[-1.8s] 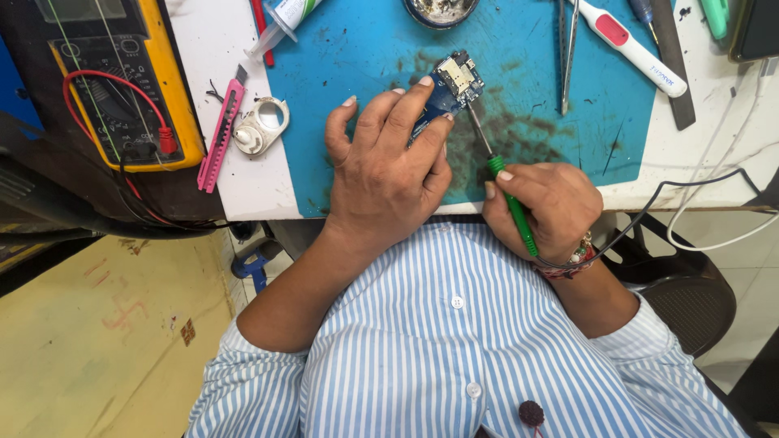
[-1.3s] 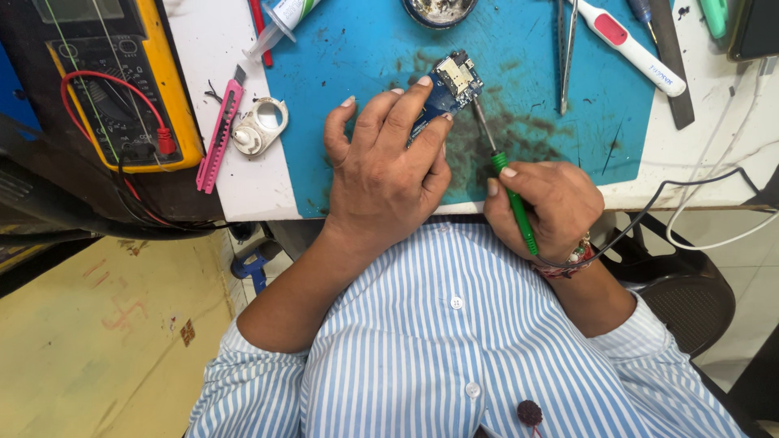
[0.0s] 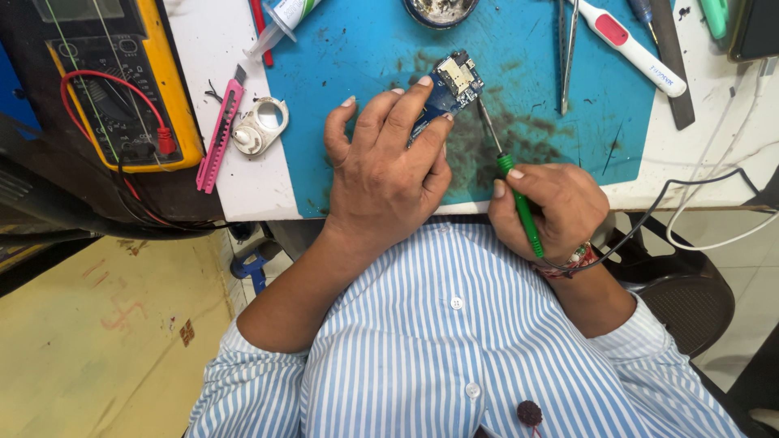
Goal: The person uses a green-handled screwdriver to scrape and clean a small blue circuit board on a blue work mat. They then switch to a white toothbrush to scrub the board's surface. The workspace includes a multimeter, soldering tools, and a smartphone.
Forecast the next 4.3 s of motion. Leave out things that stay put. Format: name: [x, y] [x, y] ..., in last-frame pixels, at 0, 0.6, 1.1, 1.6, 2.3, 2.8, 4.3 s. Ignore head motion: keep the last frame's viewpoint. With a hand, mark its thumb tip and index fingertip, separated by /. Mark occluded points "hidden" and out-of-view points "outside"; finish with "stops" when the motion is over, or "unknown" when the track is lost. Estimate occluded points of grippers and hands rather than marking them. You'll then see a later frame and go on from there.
green-handled soldering iron: [509, 169] [503, 174] [500, 177] [498, 177] [498, 174] [496, 178] [497, 169]

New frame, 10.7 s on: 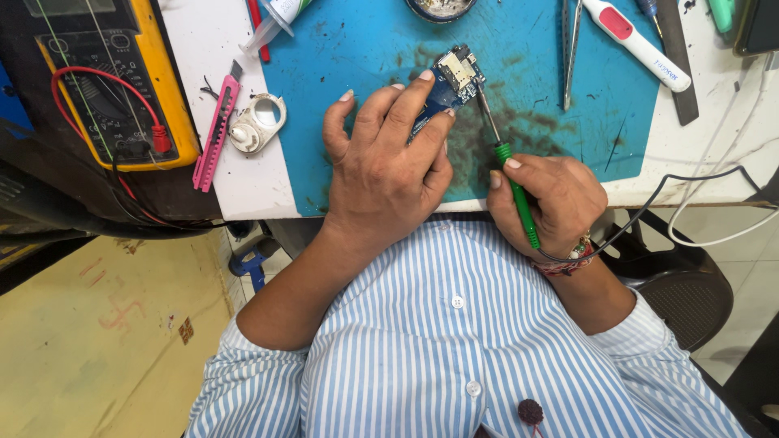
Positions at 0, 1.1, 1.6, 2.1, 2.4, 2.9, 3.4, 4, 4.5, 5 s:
green-handled soldering iron: [505, 157] [506, 166] [500, 173] [500, 172] [499, 174] [497, 169] [495, 171] [495, 167] [498, 164] [502, 161]
right hand: [496, 171]/[512, 164] [500, 177]/[513, 175] [497, 180]/[509, 176] [496, 182]/[508, 181] [496, 182]/[507, 179] [493, 182]/[505, 177] [488, 179]/[502, 174] [486, 179]/[501, 172] [487, 178]/[503, 171] [491, 175]/[508, 168]

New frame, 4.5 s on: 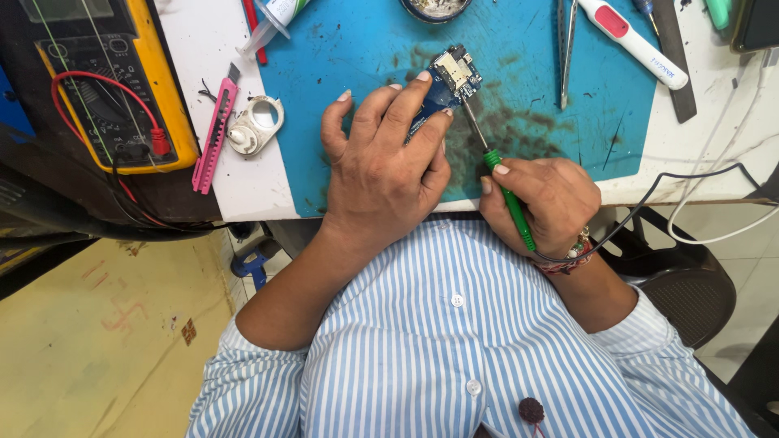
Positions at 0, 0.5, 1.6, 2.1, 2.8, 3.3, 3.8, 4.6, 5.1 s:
right hand: [485, 177]/[501, 170] [489, 174]/[505, 167] [493, 175]/[506, 170] [493, 177]/[508, 173] [501, 176]/[513, 175] [503, 176]/[514, 174] [496, 182]/[507, 179] stops

